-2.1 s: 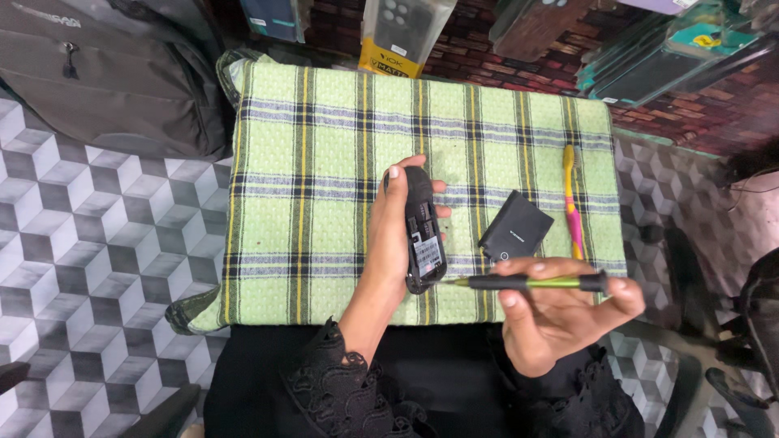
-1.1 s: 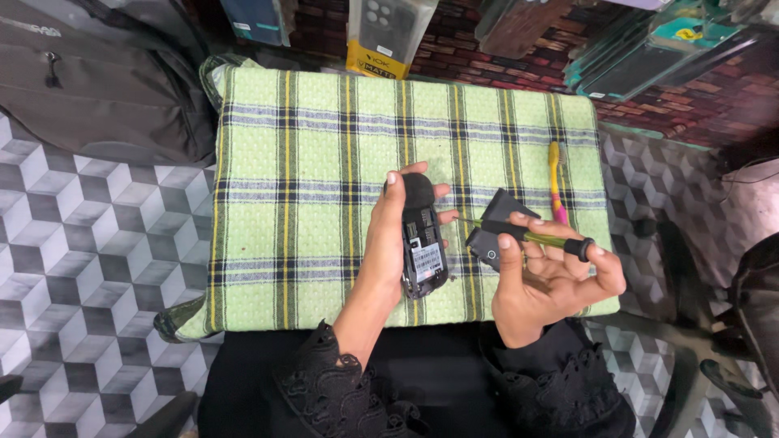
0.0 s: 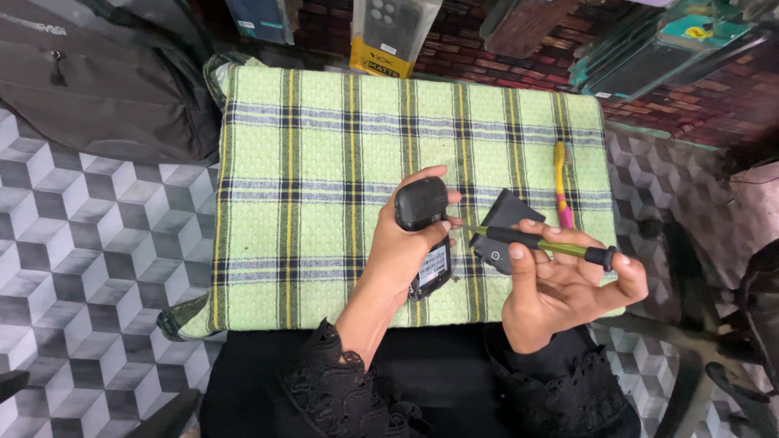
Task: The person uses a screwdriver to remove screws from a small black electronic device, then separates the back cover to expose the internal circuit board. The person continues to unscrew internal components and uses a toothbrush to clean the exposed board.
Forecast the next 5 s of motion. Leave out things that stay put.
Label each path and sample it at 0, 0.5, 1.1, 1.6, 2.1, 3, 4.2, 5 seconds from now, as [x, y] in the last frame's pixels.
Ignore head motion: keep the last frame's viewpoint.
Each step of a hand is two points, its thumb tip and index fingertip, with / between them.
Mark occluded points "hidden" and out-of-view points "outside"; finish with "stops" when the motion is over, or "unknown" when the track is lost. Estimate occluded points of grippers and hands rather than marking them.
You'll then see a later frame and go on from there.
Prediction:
small black phone with blue circuit board: [427, 241] [426, 241] [401, 241] [408, 243] [412, 250] [400, 228] [414, 231] [414, 231]
black phone back housing with white label: [431, 246] [430, 246] [404, 243] [411, 248] [414, 253] [403, 229] [417, 231] [421, 228]
black and green screwdriver: [539, 242] [532, 244] [523, 231] [513, 232] [543, 227] [449, 269] [440, 294] [438, 270]
left hand: [448, 228]/[446, 172] [445, 229]/[444, 172] [407, 211]/[411, 176] [436, 231]/[432, 208] [437, 214]/[425, 211] [409, 191]/[381, 160] [382, 161]/[440, 153] [389, 175]/[436, 157]
right hand: [519, 242]/[606, 255] [511, 245]/[599, 257] [502, 233]/[582, 239] [494, 235]/[571, 240] [519, 230]/[602, 240] [414, 309]/[442, 243] [414, 288]/[415, 280] [399, 289]/[416, 260]

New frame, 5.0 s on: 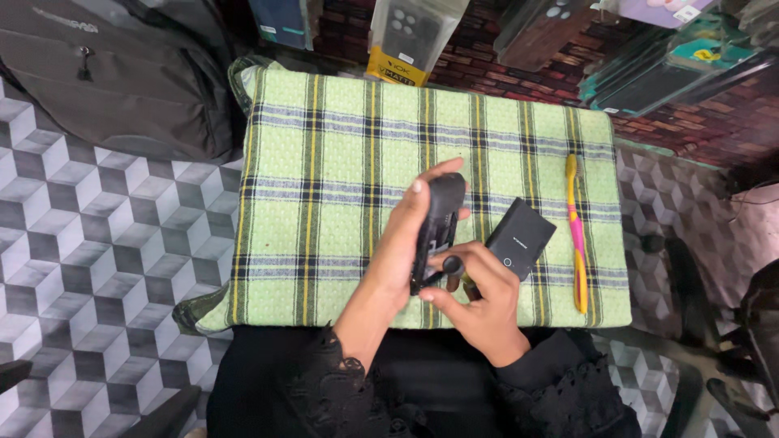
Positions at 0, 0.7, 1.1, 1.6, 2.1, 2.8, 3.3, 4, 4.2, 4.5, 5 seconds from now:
small black phone with blue circuit board: [435, 234] [443, 241] [441, 244] [441, 244] [451, 243] [444, 241] [464, 254] [460, 259] [456, 259] [456, 260] [465, 244]
black phone back housing with white label: [441, 231] [476, 250] [464, 241] [465, 241] [472, 242] [577, 197] [599, 190] [561, 197] stops
black and green screwdriver: [455, 273] [505, 267] [485, 267] [490, 265] [497, 263] [577, 242] [598, 230] [565, 211] [568, 202] [575, 200] [593, 228]
left hand: [414, 179]/[457, 163] [414, 181]/[466, 170] [441, 189]/[472, 174] [462, 203]/[478, 173] [449, 195]/[474, 176] [469, 219]/[471, 173] [488, 249]/[500, 195] [484, 247]/[497, 209] [481, 248]/[494, 214] [483, 247]/[495, 211] [492, 252]/[491, 216]
right hand: [417, 290]/[434, 263] [467, 281]/[478, 280] [448, 279]/[461, 277] [454, 279]/[465, 274] [464, 276]/[474, 274] [540, 240]/[554, 234] [562, 221]/[576, 230] [565, 222]/[582, 190] [561, 223]/[603, 182] [560, 219]/[625, 185] [597, 226]/[674, 230]

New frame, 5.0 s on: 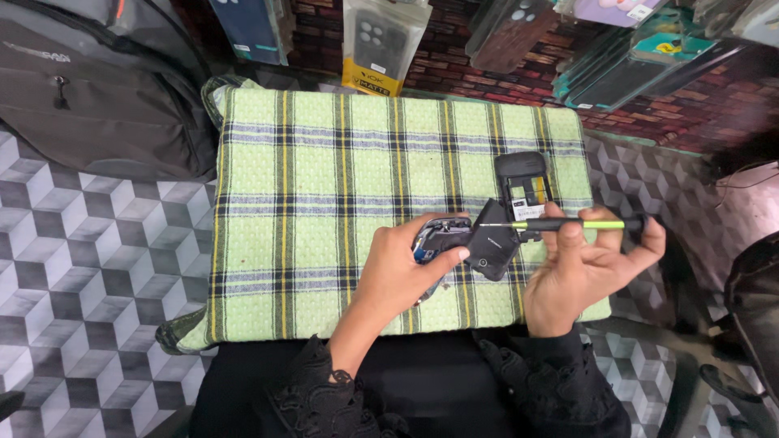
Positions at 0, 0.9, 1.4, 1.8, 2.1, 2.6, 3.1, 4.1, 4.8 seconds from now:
small black phone with blue circuit board: [441, 247] [440, 248] [436, 251] [438, 252] [435, 252] [433, 253] [436, 252] [439, 253] [407, 309]
black and green screwdriver: [566, 224] [547, 273] [533, 271] [536, 280] [524, 283] [529, 273] [532, 276] [530, 273] [474, 271]
left hand: [467, 254]/[464, 219] [457, 257]/[464, 225] [455, 253]/[459, 221] [458, 257]/[461, 223] [447, 264]/[453, 233] [455, 252]/[459, 220] [457, 255]/[460, 223] [457, 257]/[459, 226] [417, 280]/[395, 255]
right hand: [568, 222]/[644, 221] [527, 266]/[627, 298] [513, 262]/[606, 297] [519, 266]/[601, 306] [512, 281]/[593, 319] [523, 278]/[607, 306] [519, 271]/[607, 304] [526, 277]/[600, 311] [455, 278]/[517, 273]

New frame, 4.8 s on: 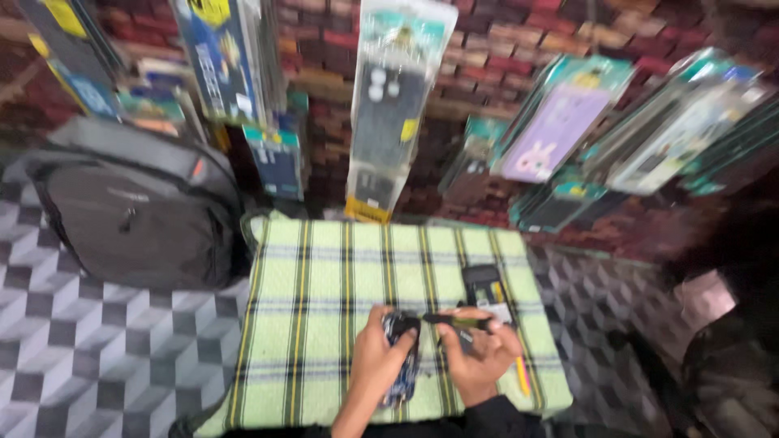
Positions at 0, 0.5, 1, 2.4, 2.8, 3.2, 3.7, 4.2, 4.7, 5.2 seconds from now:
small black phone with blue circuit board: [403, 356] [396, 377] [396, 364] [415, 335] [417, 337] [419, 341] [421, 343] [415, 347] stops
black and green screwdriver: [456, 321] [428, 333] [418, 305] [460, 271] [462, 280] [446, 285] [481, 271] [440, 301] [433, 298] [464, 273]
left hand: [411, 331]/[392, 309] [403, 371]/[391, 355] [401, 345]/[382, 329] [424, 303]/[415, 289] [427, 307]/[417, 291] [427, 309]/[420, 297] [428, 313]/[419, 306] [427, 318]/[422, 311] [426, 321]/[417, 315] [425, 317]/[415, 312]
right hand: [442, 328]/[490, 321] [427, 347]/[450, 321] [417, 320]/[435, 282] [451, 281]/[485, 253] [458, 286]/[449, 250] [432, 294]/[432, 273] [476, 270]/[506, 228] [444, 304]/[432, 296] [433, 308]/[434, 294] [460, 282]/[495, 242]

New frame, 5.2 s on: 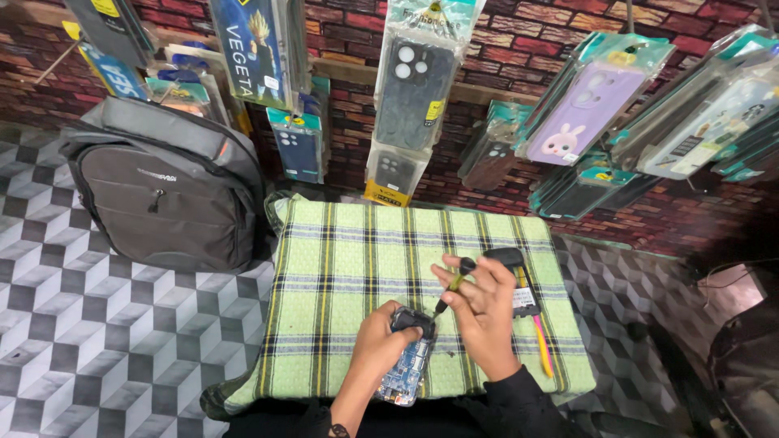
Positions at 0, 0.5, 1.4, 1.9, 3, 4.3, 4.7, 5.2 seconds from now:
black and green screwdriver: [452, 287] [438, 301] [439, 307] [430, 311] stops
right hand: [449, 296]/[477, 260] [429, 311]/[465, 298] [426, 316]/[461, 306] [421, 320]/[450, 311] [423, 317]/[445, 303] [427, 315]/[447, 300] [419, 318]/[441, 298] [426, 315]/[443, 300]

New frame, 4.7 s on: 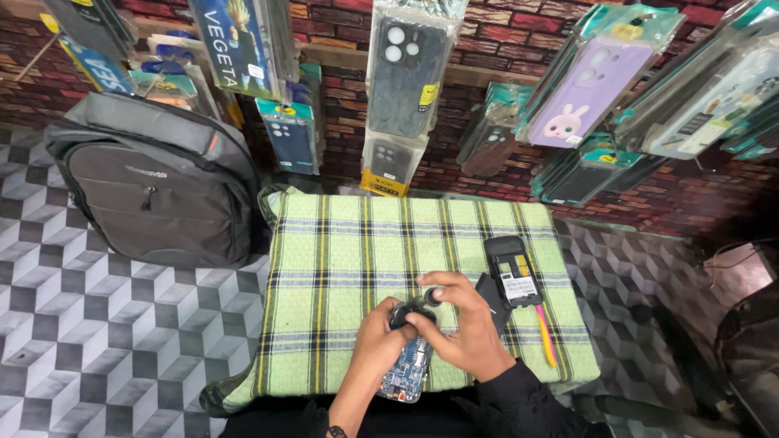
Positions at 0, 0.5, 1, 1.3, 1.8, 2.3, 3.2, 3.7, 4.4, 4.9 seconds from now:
small black phone with blue circuit board: [408, 355] [408, 354] [407, 355] [407, 356] [408, 356] [410, 355] [423, 356] stops
black and green screwdriver: [428, 298] [427, 297] [425, 296] [424, 297] [423, 298] [442, 283] [452, 280] [455, 289] [456, 294] [453, 296]
left hand: [417, 328]/[411, 319] [418, 329]/[410, 320] [419, 329]/[410, 322] [418, 329]/[409, 322] [418, 328]/[409, 322] [420, 326]/[414, 304] [436, 331]/[438, 293] [436, 332]/[432, 291] [432, 330]/[433, 302] [432, 330]/[435, 302]
right hand: [417, 311]/[438, 290] [423, 308]/[440, 292] [419, 312]/[435, 290] [421, 309]/[438, 289] [416, 313]/[433, 289] [435, 291]/[457, 271] [446, 290]/[466, 264] [447, 296]/[474, 273] [448, 304]/[473, 282] [445, 305]/[469, 283]

